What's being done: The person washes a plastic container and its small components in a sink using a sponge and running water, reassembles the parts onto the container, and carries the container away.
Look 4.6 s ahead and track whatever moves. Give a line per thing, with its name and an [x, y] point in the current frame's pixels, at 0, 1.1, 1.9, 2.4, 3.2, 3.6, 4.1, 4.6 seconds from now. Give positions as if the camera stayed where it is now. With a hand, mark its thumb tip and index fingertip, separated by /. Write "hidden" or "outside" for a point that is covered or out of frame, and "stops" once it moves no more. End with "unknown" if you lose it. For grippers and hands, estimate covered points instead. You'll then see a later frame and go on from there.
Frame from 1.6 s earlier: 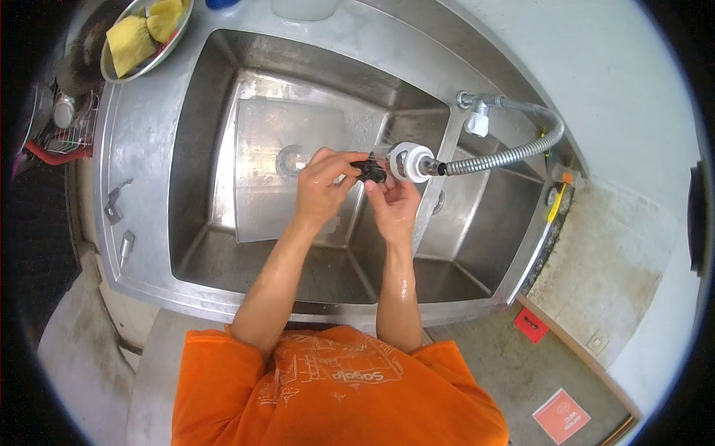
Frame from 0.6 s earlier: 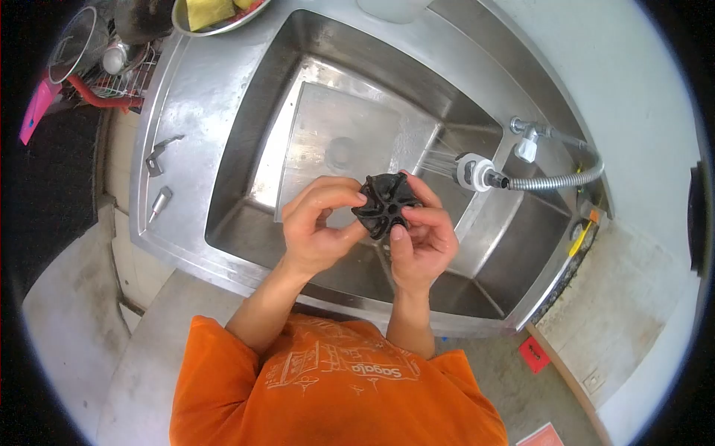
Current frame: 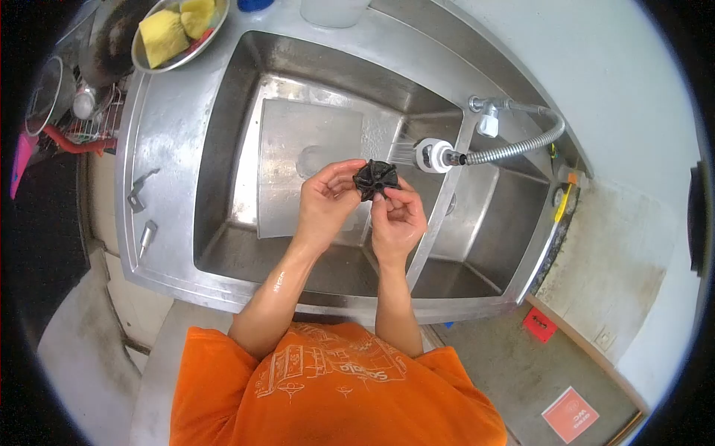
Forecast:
black star-shaped plastic knob: [377, 180] [399, 177] [244, 196] [165, 211] stops
clear plastic container: [311, 167] [311, 167] [311, 167] [304, 166] [344, 174] [377, 184] stops
flat metal plate with holes: hidden hidden hidden hidden [262, 149] [262, 149] [279, 151] [395, 182]
left hand: [360, 193]/[363, 163] [386, 179]/[388, 171] [362, 145]/[357, 150] [154, 205]/[151, 203] [358, 203]/[353, 190] [302, 166]/[287, 162] [278, 157]/[279, 154] [386, 159]/[389, 172]
right hand: [375, 198]/[386, 190] [398, 172]/[399, 164] [379, 155]/[378, 154] [340, 178]/[356, 177] [372, 173]/[374, 172] [404, 184]/[416, 175] [393, 193]/[412, 179] [399, 164]/[399, 155]

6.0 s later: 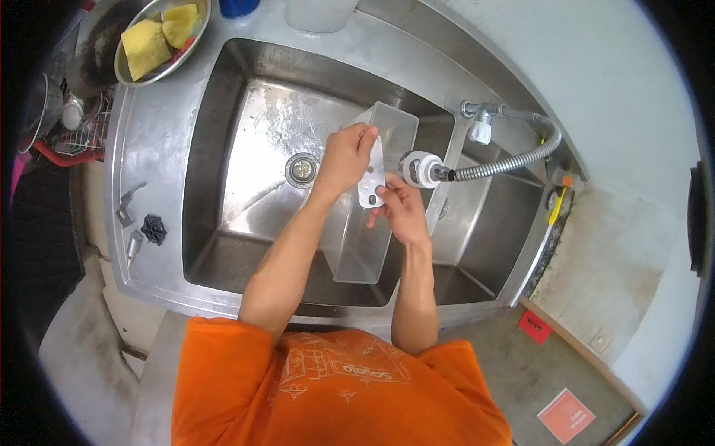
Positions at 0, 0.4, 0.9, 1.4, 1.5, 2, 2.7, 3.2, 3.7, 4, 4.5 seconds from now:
clear plastic container: [368, 195] [368, 195] [368, 195] [368, 195] [368, 195] [368, 195] [350, 178] [363, 187] [368, 184] [379, 185] [382, 181]
flat metal plate with holes: [371, 173] [374, 176] [385, 180] [386, 178] [389, 171] [341, 146] [161, 282] [158, 263] stops
left hand: [375, 129]/[368, 144] [380, 132]/[370, 146] [387, 157]/[391, 141] [386, 144]/[398, 154] [383, 138]/[394, 147] [308, 146]/[313, 155] [146, 272]/[140, 272] [334, 243]/[329, 212] [336, 245]/[326, 211] [340, 245]/[331, 213] [354, 240]/[340, 214]
right hand: [380, 181]/[372, 183] [387, 186]/[378, 184] [395, 175]/[384, 182] [377, 189]/[406, 168] [383, 180]/[409, 162] [362, 199]/[375, 173] [300, 245]/[327, 218] [339, 195]/[342, 184] [326, 183]/[332, 175] [342, 192]/[347, 185] [351, 175]/[358, 169]

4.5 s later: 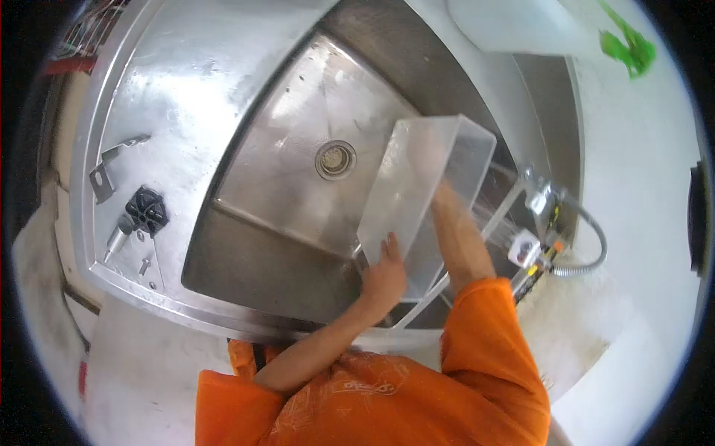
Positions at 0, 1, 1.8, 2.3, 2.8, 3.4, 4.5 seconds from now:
clear plastic container: [422, 204] [409, 233] [402, 225] [393, 210] [391, 225] [425, 264] [391, 216]
left hand: [395, 268]/[386, 236] [400, 181]/[415, 160] [406, 265]/[406, 257] [393, 256]/[397, 244] [352, 236]/[353, 218] [394, 228]/[324, 231] [289, 210]/[247, 233]
right hand: [394, 187]/[401, 182] [442, 331]/[458, 339] [375, 237]/[374, 230] [358, 236]/[366, 227] [397, 303]/[404, 276] [478, 238]/[499, 205] [455, 253]/[453, 224]

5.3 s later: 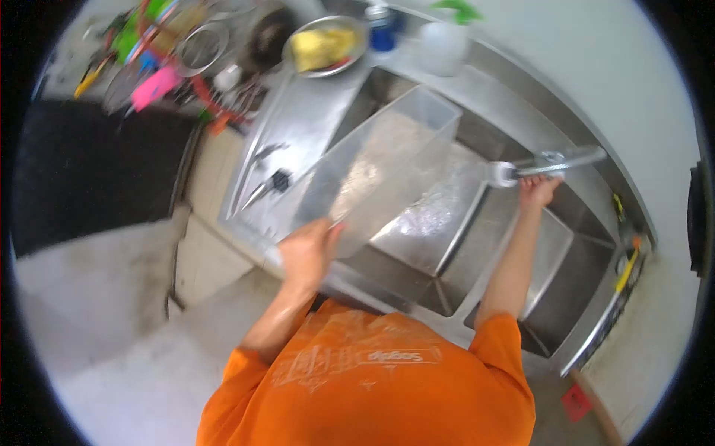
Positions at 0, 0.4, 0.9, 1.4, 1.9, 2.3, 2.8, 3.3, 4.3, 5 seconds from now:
black star-shaped plastic knob: [280, 181] [280, 181] [280, 181] [281, 184] [272, 163] [232, 180] [232, 196] [196, 251] [148, 197] [190, 114]
clear plastic container: [374, 173] [393, 189] [406, 216] [395, 218] [391, 214] [404, 212] [479, 186] [510, 380] [177, 170] [193, 151]
bent metal bracket: [266, 154] [266, 154] [266, 154] [266, 154] [273, 151] [236, 169] [215, 182] [176, 238] [138, 170] [217, 131]
cylindrical metal pin: [258, 194] [258, 194] [254, 188] hidden hidden hidden [211, 204] [182, 258] [133, 196] [173, 126]
left hand: [341, 226]/[324, 236] [389, 271]/[391, 255] [261, 195]/[251, 184] [278, 195]/[269, 175] [260, 167]/[262, 159] [236, 171]/[221, 164] [222, 192]/[223, 194] [188, 253]/[189, 247] [137, 203]/[143, 188] [174, 125]/[184, 117]
right hand: [553, 173]/[535, 165] [423, 208]/[436, 191] [431, 239]/[439, 225] [417, 247]/[427, 233] [407, 243]/[420, 229] [406, 262]/[415, 263] [415, 260]/[443, 247] [366, 233]/[381, 188] [168, 147]/[193, 117] [201, 120]/[208, 108]

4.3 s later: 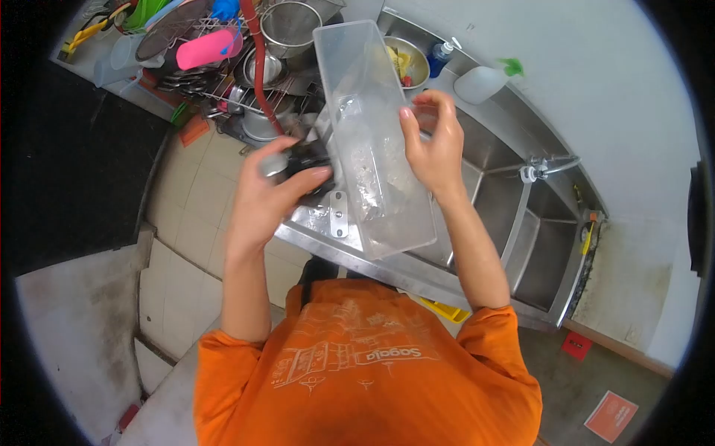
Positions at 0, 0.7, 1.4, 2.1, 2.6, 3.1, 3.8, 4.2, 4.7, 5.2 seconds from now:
black star-shaped plastic knob: [309, 171] [381, 88] [341, 89] [407, 119] [254, 130] [295, 161] [348, 125] [317, 116] [275, 195] [285, 147]
clear plastic container: [372, 143] [415, 121] [386, 105] [363, 115] [335, 143] [335, 152] [371, 128] [391, 148] [372, 136] [372, 136]
bent metal bracket: [299, 128] [430, 117] [452, 149] [433, 155] [391, 174] [419, 179] [416, 164] [422, 179] [475, 168] [307, 163]
cylindrical metal pin: [275, 166] [363, 86] [323, 107] [393, 99] [240, 120] [271, 118] [324, 117] [300, 113] [273, 129] [240, 152]
left hand: [324, 173]/[312, 155] [392, 92]/[373, 87] [332, 75]/[350, 88] [413, 120]/[407, 111] [257, 123]/[270, 118] [288, 156]/[293, 157] [349, 124]/[345, 121] [325, 108]/[323, 109] [280, 190]/[281, 190] [267, 136]/[286, 135]
right hand: [400, 113]/[419, 95] [434, 103]/[440, 95] [453, 125]/[451, 117] [433, 129]/[413, 95] [394, 159]/[382, 157] [398, 154]/[409, 155] [395, 127]/[388, 134] [414, 142]/[411, 145] [429, 157]/[453, 140] [266, 181]/[282, 110]

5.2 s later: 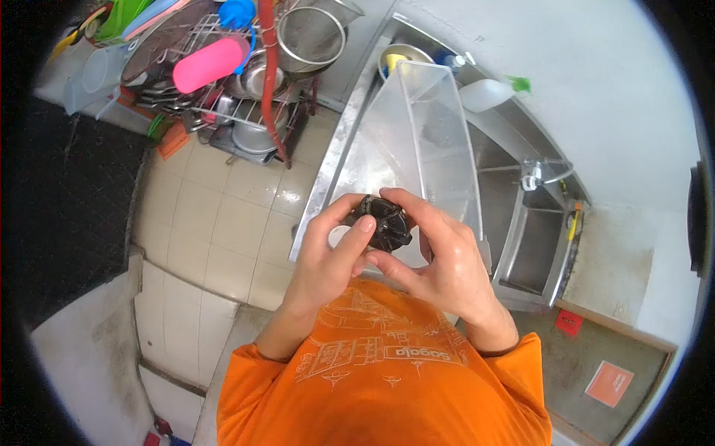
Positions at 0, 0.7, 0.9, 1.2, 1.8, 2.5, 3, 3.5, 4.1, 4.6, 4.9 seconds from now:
black star-shaped plastic knob: [382, 223] [250, 193] [254, 197] [274, 207] [394, 214] [385, 235] [389, 246] [400, 242] [410, 250] [414, 245] [414, 246]
clear plastic container: [419, 156] [419, 156] [419, 156] [419, 156] [414, 163] [388, 162] [388, 170] [393, 166] [403, 170] stops
flat metal plate with holes: [357, 231] [341, 231] [329, 229] [353, 219] [415, 192] [409, 185] [388, 185] [388, 184] [396, 195] [392, 197] [393, 188]
bent metal bracket: [428, 252] hidden hidden hidden [447, 243] hidden hidden hidden [430, 248] [429, 251] hidden
cylindrical metal pin: [341, 237] [245, 226] [248, 216] [253, 200] hidden hidden hidden hidden hidden hidden hidden
left hand: [369, 217]/[374, 204] [236, 186]/[247, 193] [241, 187]/[250, 195] [269, 193]/[273, 198] [393, 216]/[400, 202] [380, 232]/[383, 221] [382, 245]/[387, 231] [391, 244]/[398, 228] [398, 249]/[403, 233] [404, 245]/[407, 229] [405, 246]/[408, 230]
right hand: [373, 264]/[391, 191] [348, 238]/[351, 238] [330, 240]/[336, 243] [513, 224]/[514, 240] [413, 212]/[416, 214] [412, 203]/[410, 219] [388, 193]/[393, 196] [392, 197]/[396, 193] [399, 216]/[411, 211] [404, 215]/[412, 214] [393, 201]/[402, 196]

